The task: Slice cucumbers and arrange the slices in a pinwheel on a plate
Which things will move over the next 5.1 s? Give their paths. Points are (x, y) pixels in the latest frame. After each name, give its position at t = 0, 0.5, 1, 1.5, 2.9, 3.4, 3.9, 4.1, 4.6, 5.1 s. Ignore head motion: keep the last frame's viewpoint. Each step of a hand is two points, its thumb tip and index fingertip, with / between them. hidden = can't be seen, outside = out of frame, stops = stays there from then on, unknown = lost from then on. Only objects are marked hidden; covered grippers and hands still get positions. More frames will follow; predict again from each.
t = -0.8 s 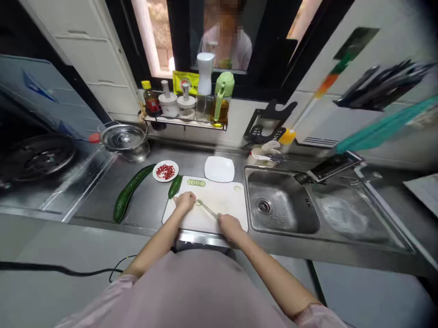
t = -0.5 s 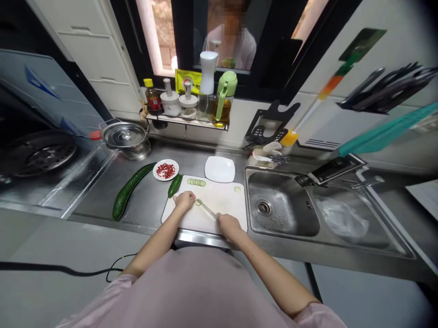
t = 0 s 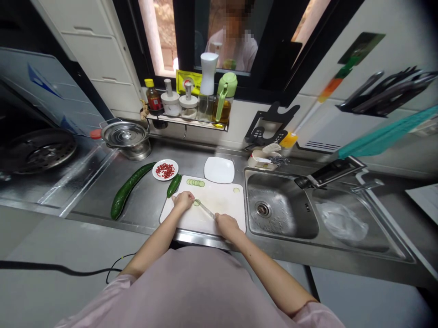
knife with pale blade: (208, 210) (208, 212) (211, 214) (219, 211) (220, 205) stops
round cucumber slice: (196, 203) (196, 203) (196, 203) (196, 203) (178, 207) (177, 207) hidden hidden hidden hidden
left hand: (193, 200)/(193, 199) (193, 199)/(193, 199) (193, 200)/(193, 199) (193, 200)/(194, 199) (175, 206)/(175, 204) (173, 206)/(175, 205) (190, 193)/(190, 190) (197, 186)/(196, 182) (202, 182)/(202, 180) (201, 183)/(203, 183)
right hand: (221, 220)/(217, 220) (219, 220)/(216, 220) (222, 225)/(221, 225) (227, 222)/(227, 223) (226, 215)/(227, 217) stops

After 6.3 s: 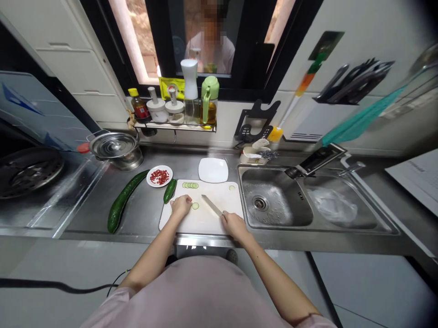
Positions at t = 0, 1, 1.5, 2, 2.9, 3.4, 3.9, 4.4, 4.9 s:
knife with pale blade: (214, 208) (209, 215) (209, 215) (209, 215) (206, 213) (206, 213) (207, 214) (212, 218) (218, 211)
right hand: (223, 216)/(224, 217) (218, 222)/(220, 224) (219, 224)/(219, 225) (222, 225)/(219, 225) (220, 223)/(216, 223) (220, 223)/(216, 222) (221, 224)/(217, 224) (224, 227)/(221, 227) (225, 221)/(227, 223)

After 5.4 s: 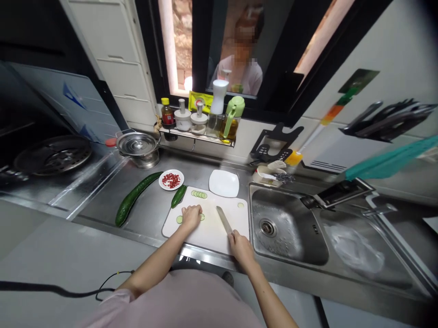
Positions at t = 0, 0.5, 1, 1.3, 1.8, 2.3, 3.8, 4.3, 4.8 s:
knife with pale blade: (225, 222) (225, 221) (224, 221) (224, 220) (225, 222) (224, 222) (224, 222) (221, 226) (214, 232)
round cucumber slice: (202, 217) (182, 214) (180, 218) (179, 218) (179, 218) (179, 218) (179, 218) hidden hidden
left hand: (198, 215)/(201, 214) (179, 213)/(179, 211) (175, 217)/(177, 215) (176, 217)/(178, 217) (197, 197)/(197, 193) (204, 195)/(205, 193) (197, 216)/(200, 216) (196, 215)/(197, 213) (195, 215)/(197, 212)
right hand: (231, 234)/(232, 237) (230, 233)/(231, 236) (230, 233)/(231, 235) (230, 233)/(232, 236) (230, 234)/(231, 236) (230, 234)/(231, 237) (230, 234)/(231, 235) (228, 236)/(229, 238) (223, 243)/(224, 245)

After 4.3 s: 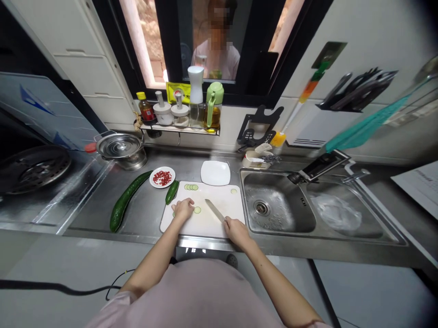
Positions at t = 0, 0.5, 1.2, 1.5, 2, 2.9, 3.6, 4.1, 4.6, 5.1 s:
knife with pale blade: (217, 213) (212, 220) (212, 220) (211, 220) (209, 218) (209, 218) (213, 222) (224, 208) stops
right hand: (225, 222)/(226, 223) (221, 229)/(222, 230) (222, 229)/(222, 231) (223, 230)/(222, 230) (221, 227)/(219, 227) (221, 226)/(219, 227) (224, 231)/(224, 232) (231, 218)/(232, 219) stops

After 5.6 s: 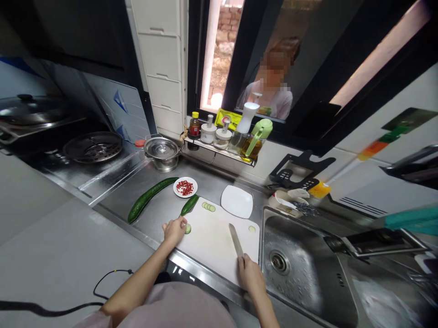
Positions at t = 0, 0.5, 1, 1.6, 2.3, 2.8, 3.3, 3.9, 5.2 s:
knife with pale blade: (237, 242) (237, 242) (235, 243) (236, 243) (236, 242) (235, 242) (234, 243) (222, 252) (222, 252)
left hand: (183, 226)/(186, 224) (196, 220)/(199, 219) (213, 210)/(215, 206) (213, 208)/(214, 209) (210, 227)/(211, 227) (208, 229)/(209, 231) (206, 227)/(207, 228) stops
right hand: (242, 257)/(241, 258) (242, 258)/(241, 259) (242, 259)/(240, 262) (242, 260)/(241, 262) (242, 260)/(240, 261) (241, 258)/(240, 261) (240, 259)/(241, 261) (230, 266)/(231, 268) (231, 268)/(230, 270)

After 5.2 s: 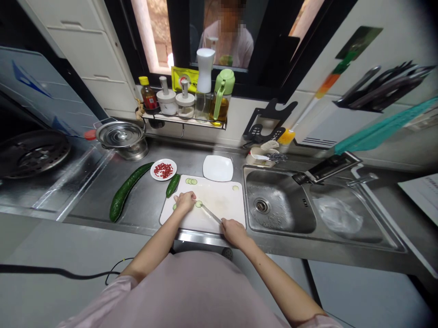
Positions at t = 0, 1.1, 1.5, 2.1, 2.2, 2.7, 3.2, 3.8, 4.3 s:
knife with pale blade: (214, 215) (211, 213) (210, 213) (210, 213) (212, 214) (214, 216) (224, 205) (221, 201) (220, 200)
right hand: (224, 225)/(223, 226) (221, 222)/(220, 223) (221, 222)/(220, 222) (221, 222)/(220, 223) (222, 223)/(221, 224) (225, 227)/(225, 228) (230, 215)/(232, 217) (227, 212)/(228, 212) (228, 213)/(228, 211)

